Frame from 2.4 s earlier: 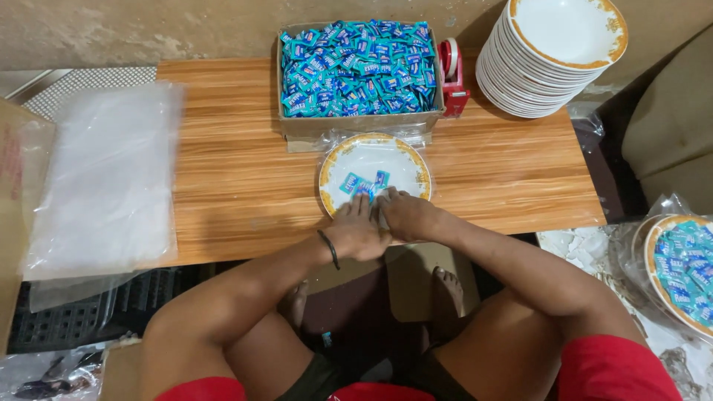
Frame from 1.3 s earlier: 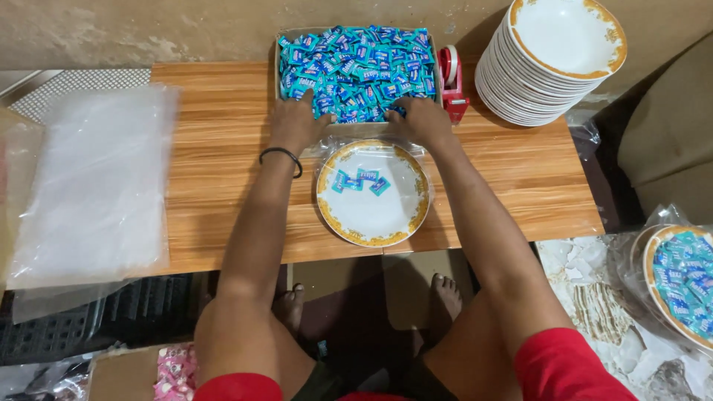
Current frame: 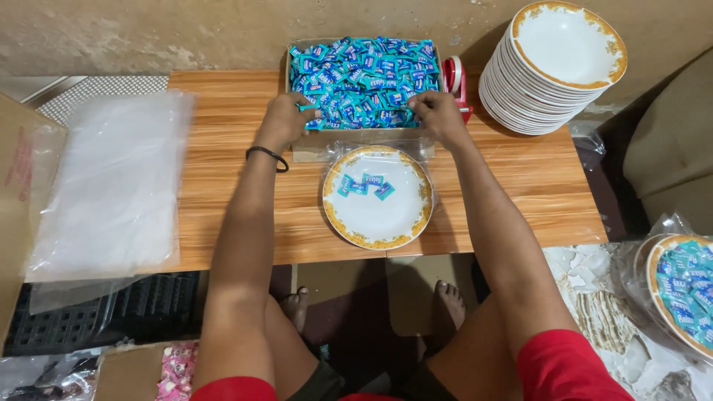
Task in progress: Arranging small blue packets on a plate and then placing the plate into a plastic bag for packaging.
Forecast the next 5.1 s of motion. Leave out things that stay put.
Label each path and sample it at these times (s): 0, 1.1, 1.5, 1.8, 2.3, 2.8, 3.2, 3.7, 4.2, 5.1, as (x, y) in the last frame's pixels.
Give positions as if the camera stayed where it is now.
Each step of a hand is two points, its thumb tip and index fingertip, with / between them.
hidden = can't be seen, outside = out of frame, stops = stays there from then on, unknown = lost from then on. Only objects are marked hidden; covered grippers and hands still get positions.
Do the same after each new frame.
few blue candy packets: hidden (391, 213) (392, 218) (402, 197) stops
left hand: (314, 116)/(310, 110) (369, 209)/(370, 210) (369, 225)/(368, 228) (391, 241)/(375, 216) (394, 233)/(370, 206) (334, 133)/(327, 110) (334, 121)/(318, 104) (337, 126)/(326, 114) (334, 129)/(329, 124) (320, 121)/(324, 114)
right hand: (413, 104)/(409, 103) (399, 218)/(393, 215) (406, 215)/(395, 214) (407, 227)/(396, 207) (399, 221)/(399, 212) (417, 127)/(422, 112) (398, 116)/(405, 94) (397, 121)/(402, 111) (400, 127)/(400, 119) (414, 118)/(409, 109)

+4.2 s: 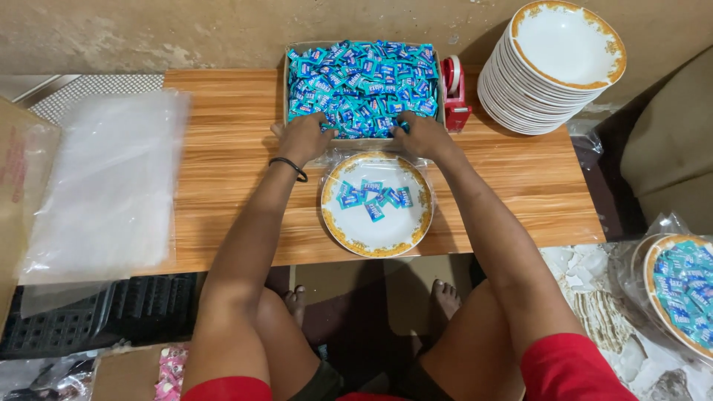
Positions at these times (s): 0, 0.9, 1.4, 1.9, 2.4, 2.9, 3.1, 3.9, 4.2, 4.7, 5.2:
few blue candy packets: hidden hidden (314, 111) (353, 212) (368, 232) (374, 227) (373, 231) hidden hidden hidden hidden
few blue candy packets: hidden hidden (409, 116) (389, 218) (391, 243) (385, 236) (382, 233) (389, 211) hidden hidden hidden
left hand: (331, 132)/(327, 127) (318, 125)/(322, 117) (322, 114)/(319, 107) (353, 215)/(359, 207) (359, 236)/(360, 235) (357, 250)/(356, 247) (353, 249)/(352, 249) (317, 204)/(309, 204) (351, 244)/(347, 247) (367, 244)/(364, 221) (371, 214)/(373, 210)
right hand: (399, 130)/(399, 122) (413, 121)/(408, 112) (403, 123)/(405, 113) (405, 226)/(398, 227) (405, 245)/(394, 245) (399, 245)/(389, 243) (401, 248)/(391, 241) (366, 250)/(375, 218) (381, 263)/(393, 256) (382, 247)/(386, 215) (383, 240)/(389, 239)

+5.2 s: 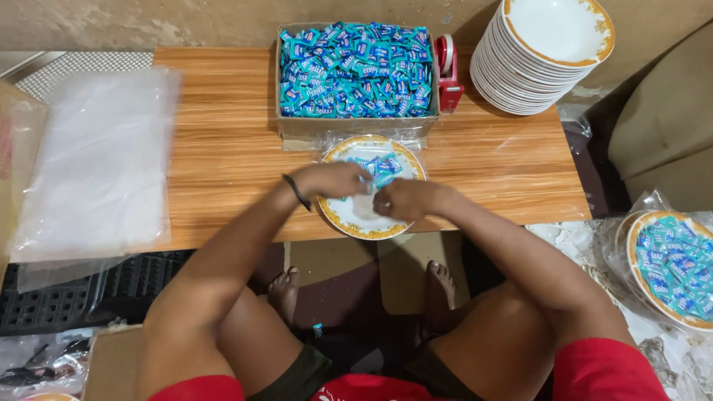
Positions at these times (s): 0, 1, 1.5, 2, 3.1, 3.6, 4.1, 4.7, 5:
few blue candy packets: hidden hidden hidden (401, 108) (383, 156) (373, 208) (368, 214) (376, 211) (376, 211)
few blue candy packets: hidden hidden hidden hidden (309, 86) (322, 138) (328, 155) (352, 205) (357, 202)
left hand: (366, 186)/(367, 183) (318, 110)/(317, 100) (304, 110)/(312, 109) (313, 112)/(316, 115) (310, 90)/(315, 83) (312, 135)/(318, 136) (322, 150)/(324, 151) (351, 204)/(353, 204) (344, 195)/(345, 195)
right hand: (377, 211)/(383, 211) (403, 109)/(399, 100) (411, 110)/(403, 106) (406, 111)/(395, 107) (386, 157)/(377, 151) (378, 209)/(369, 212) (386, 214)/(362, 205) (398, 208)/(379, 185) (397, 204)/(380, 184)

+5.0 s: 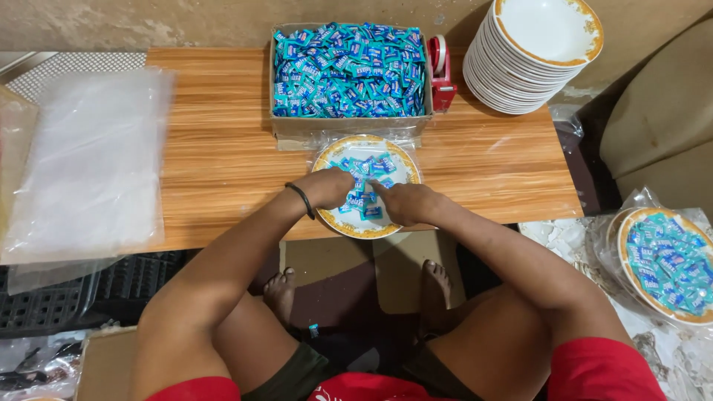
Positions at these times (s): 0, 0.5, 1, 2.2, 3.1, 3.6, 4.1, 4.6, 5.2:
few blue candy packets: hidden hidden hidden (396, 103) (385, 164) (379, 205) (378, 206) (384, 192) hidden
few blue candy packets: hidden hidden hidden hidden (319, 129) (315, 167) (332, 194) (349, 205) (361, 191)
left hand: (340, 195)/(340, 195) (308, 109)/(309, 104) (306, 110)/(311, 96) (305, 92)/(310, 89) (305, 122)/(310, 120) (307, 159)/(312, 154) (327, 186)/(331, 186) (336, 192)/(343, 193) (355, 217)/(344, 213)
right hand: (392, 204)/(375, 184) (405, 125)/(403, 124) (404, 103)/(396, 95) (405, 111)/(393, 104) (391, 164)/(376, 157) (392, 209)/(380, 206) (386, 228)/(382, 226) (390, 217)/(380, 198) (384, 215)/(376, 195)

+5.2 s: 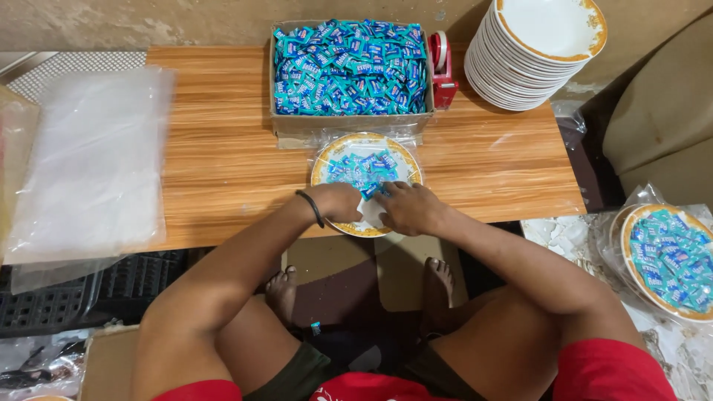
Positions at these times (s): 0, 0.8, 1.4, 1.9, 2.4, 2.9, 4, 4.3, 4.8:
few blue candy packets: hidden hidden hidden hidden hidden (393, 109) (381, 187) (377, 209) (376, 203)
few blue candy packets: hidden hidden hidden hidden hidden (307, 100) (307, 112) (307, 111) (310, 134)
left hand: (357, 218)/(346, 213) (325, 126)/(306, 92) (322, 120)/(317, 113) (309, 108)/(313, 105) (300, 106)/(308, 85) (307, 101)/(313, 94) (304, 115)/(314, 103) (302, 115)/(314, 102) (308, 124)/(310, 118)
right hand: (386, 215)/(378, 195) (374, 135)/(381, 92) (383, 122)/(380, 113) (383, 117)/(384, 110) (384, 120)/(386, 112) (393, 119)/(390, 111) (387, 200)/(383, 195) (378, 212)/(372, 211) (390, 196)/(381, 200)

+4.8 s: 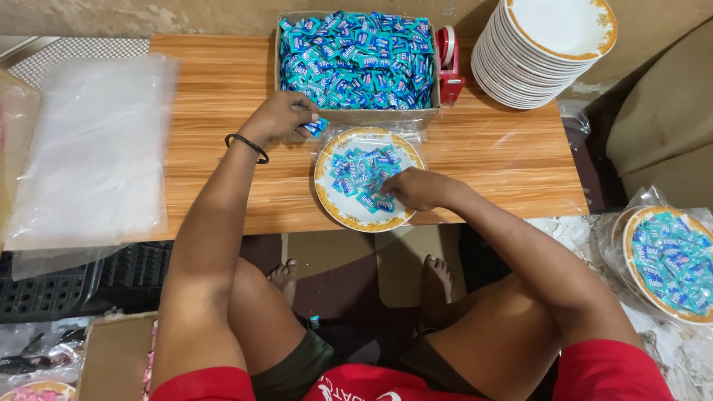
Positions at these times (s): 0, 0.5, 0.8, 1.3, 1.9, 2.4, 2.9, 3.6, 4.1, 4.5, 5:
few blue candy packets: (381, 199) (381, 185) (382, 185) hidden hidden hidden hidden hidden hidden hidden hidden
few blue candy packets: (315, 127) (352, 201) (357, 196) (366, 189) (353, 185) stops
few blue candy packets: hidden hidden hidden hidden hidden hidden hidden hidden (419, 83) (397, 144) (388, 194)
few blue candy packets: hidden hidden hidden hidden hidden hidden hidden hidden (306, 78) (304, 85) (294, 95)
left hand: (314, 117)/(316, 111) (341, 194)/(352, 194) (337, 185)/(350, 185) (362, 197)/(359, 191) (300, 100)/(294, 79) (328, 94)/(305, 86) (305, 94)/(310, 85) (308, 82)/(313, 70) (313, 74)/(310, 71) (312, 93)/(309, 82) (298, 104)/(296, 94)
right hand: (395, 192)/(386, 196) (396, 197)/(393, 194) (393, 200)/(391, 197) (388, 208)/(377, 188) (414, 104)/(412, 88) (388, 95)/(390, 84) (393, 93)/(386, 91) (421, 87)/(410, 75) (419, 86)/(409, 76) (398, 144)/(392, 143) (397, 201)/(395, 200)

